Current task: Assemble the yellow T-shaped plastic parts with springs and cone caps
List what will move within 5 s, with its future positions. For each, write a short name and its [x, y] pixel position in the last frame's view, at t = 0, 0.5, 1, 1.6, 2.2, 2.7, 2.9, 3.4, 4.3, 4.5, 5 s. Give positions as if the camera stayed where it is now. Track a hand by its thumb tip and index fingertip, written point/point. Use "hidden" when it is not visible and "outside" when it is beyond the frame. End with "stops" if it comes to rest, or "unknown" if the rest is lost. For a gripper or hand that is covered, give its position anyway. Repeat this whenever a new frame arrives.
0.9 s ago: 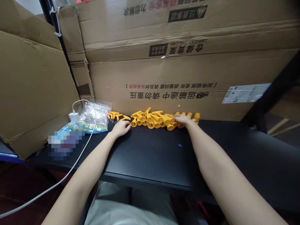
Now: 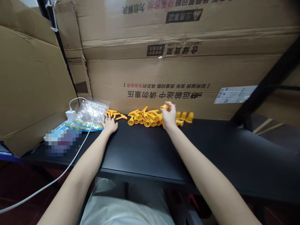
yellow T-shaped part with spring: [122, 117] [122, 117] [122, 117] [122, 113] [126, 117] [123, 119] [122, 120] [120, 124] [123, 118] [124, 122] [125, 122]
yellow cone cap: [165, 108] [146, 118] [138, 122] [138, 122] [138, 122] [138, 122] [138, 122] [138, 122] [140, 122] [142, 119] [141, 122]
left hand: [117, 122]/[116, 118] [115, 122]/[116, 120] [113, 122]/[115, 120] [112, 116]/[114, 116] [117, 114]/[116, 113] unknown
right hand: [161, 108]/[164, 101] [144, 121]/[141, 114] [138, 127]/[133, 121] [138, 127]/[133, 120] [138, 126]/[133, 120] [139, 126]/[133, 120] [138, 126]/[133, 121] [138, 127]/[133, 120] [138, 124]/[136, 120] [141, 123]/[138, 115] [145, 124]/[141, 122]

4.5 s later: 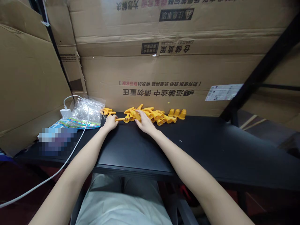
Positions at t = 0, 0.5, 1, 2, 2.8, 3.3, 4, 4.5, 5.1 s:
left hand: [117, 121]/[118, 119] [118, 120]/[119, 119] [119, 120]/[121, 117] [121, 120]/[123, 117] [121, 119]/[123, 116] [121, 119]/[123, 116] [121, 119]/[123, 116] [126, 120]/[123, 116] [125, 117]/[123, 116]
right hand: [136, 120]/[133, 112] [140, 121]/[136, 119] [139, 121]/[135, 118] [135, 114]/[137, 117] [139, 110]/[138, 122] [137, 111]/[139, 123] [135, 112]/[137, 122] [136, 115]/[135, 115] [137, 116]/[136, 116]

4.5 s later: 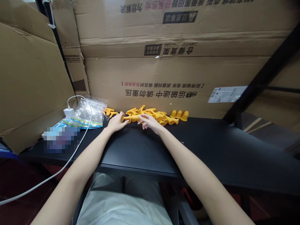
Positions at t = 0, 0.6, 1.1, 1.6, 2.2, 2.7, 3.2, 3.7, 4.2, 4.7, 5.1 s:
yellow T-shaped part with spring: [127, 118] [127, 118] [127, 118] [127, 118] [132, 115] [137, 105] [135, 109] stops
yellow cone cap: [135, 118] [135, 118] [136, 118] [136, 118] [141, 115] [139, 112] hidden hidden hidden hidden hidden
left hand: [128, 121]/[125, 117] [127, 118]/[126, 117] [128, 118]/[126, 117] [128, 120]/[125, 115] [127, 116]/[124, 108] [122, 113]/[122, 111] [123, 116]/[123, 116] [123, 122]/[123, 116] [125, 123]/[124, 116] stops
right hand: [138, 116]/[137, 116] [139, 116]/[138, 117] [139, 115]/[139, 118] [139, 115]/[140, 119] [142, 112]/[144, 112] [139, 113]/[137, 108] [139, 118]/[135, 111] [140, 119]/[136, 110] [183, 113]/[183, 110] [180, 119]/[180, 117] [179, 119]/[181, 117]

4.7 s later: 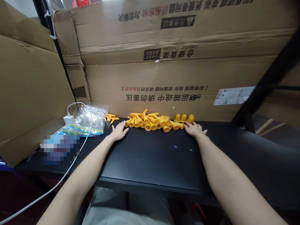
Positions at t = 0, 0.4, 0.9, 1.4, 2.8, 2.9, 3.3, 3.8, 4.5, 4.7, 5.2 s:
yellow T-shaped part with spring: [114, 119] [114, 119] [114, 119] [115, 120] [122, 125] [122, 125] [119, 122] [116, 118] [122, 124] [123, 125] [126, 127]
yellow cone cap: [188, 124] [188, 124] [189, 123] [191, 124] [192, 125] [192, 125] [195, 121] [177, 106] [143, 122] [142, 124] [141, 125]
left hand: [127, 129]/[126, 121] [127, 128]/[126, 121] [116, 125]/[115, 124] [114, 123]/[116, 122] [120, 123]/[118, 125] [120, 123]/[118, 125] [117, 116]/[117, 118] [116, 115]/[118, 116] [118, 126]/[122, 124] [118, 127]/[122, 126] [122, 129]/[125, 128]
right hand: [184, 124]/[185, 122] [184, 123]/[185, 122] [186, 123]/[188, 120] [187, 124]/[188, 122] [189, 128]/[195, 124] [190, 128]/[195, 124] [190, 122]/[195, 118] [174, 108]/[178, 106] [142, 125]/[142, 120] [142, 126]/[140, 121] [143, 127]/[139, 122]

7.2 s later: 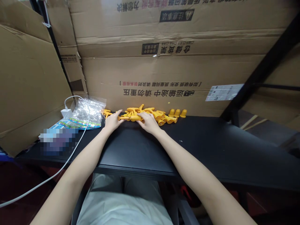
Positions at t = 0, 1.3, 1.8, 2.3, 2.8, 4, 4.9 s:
left hand: [124, 119]/[121, 110] [122, 118]/[124, 114] [124, 118]/[125, 115] stops
right hand: [138, 121]/[135, 115] [137, 119]/[140, 116] [139, 112]/[140, 118] [139, 110]/[140, 119] [138, 117]/[138, 112] [138, 112]/[140, 120] [140, 110]/[142, 119]

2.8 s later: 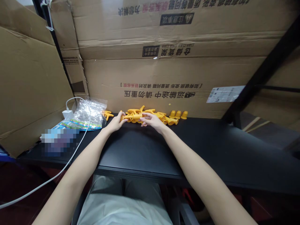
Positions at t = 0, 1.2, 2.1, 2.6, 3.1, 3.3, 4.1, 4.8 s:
yellow T-shaped part with spring: [127, 117] [128, 117] [128, 118] [128, 118] [129, 117] [132, 113] [127, 110] [127, 111]
yellow cone cap: [137, 116] [138, 118] [139, 118] [139, 119] [138, 119] [141, 115] [130, 116] hidden
left hand: [127, 119]/[125, 117] [128, 120]/[126, 118] [129, 120]/[127, 118] [130, 120]/[127, 118] [129, 120]/[128, 114] [123, 116]/[122, 109] [116, 122]/[114, 120] [114, 122]/[114, 120]
right hand: [139, 118]/[139, 114] [139, 114]/[141, 121] [140, 112]/[143, 120] [141, 113]/[142, 121] [141, 115]/[139, 120] [143, 112]/[143, 114] [130, 118]/[129, 113] [126, 115]/[127, 114]

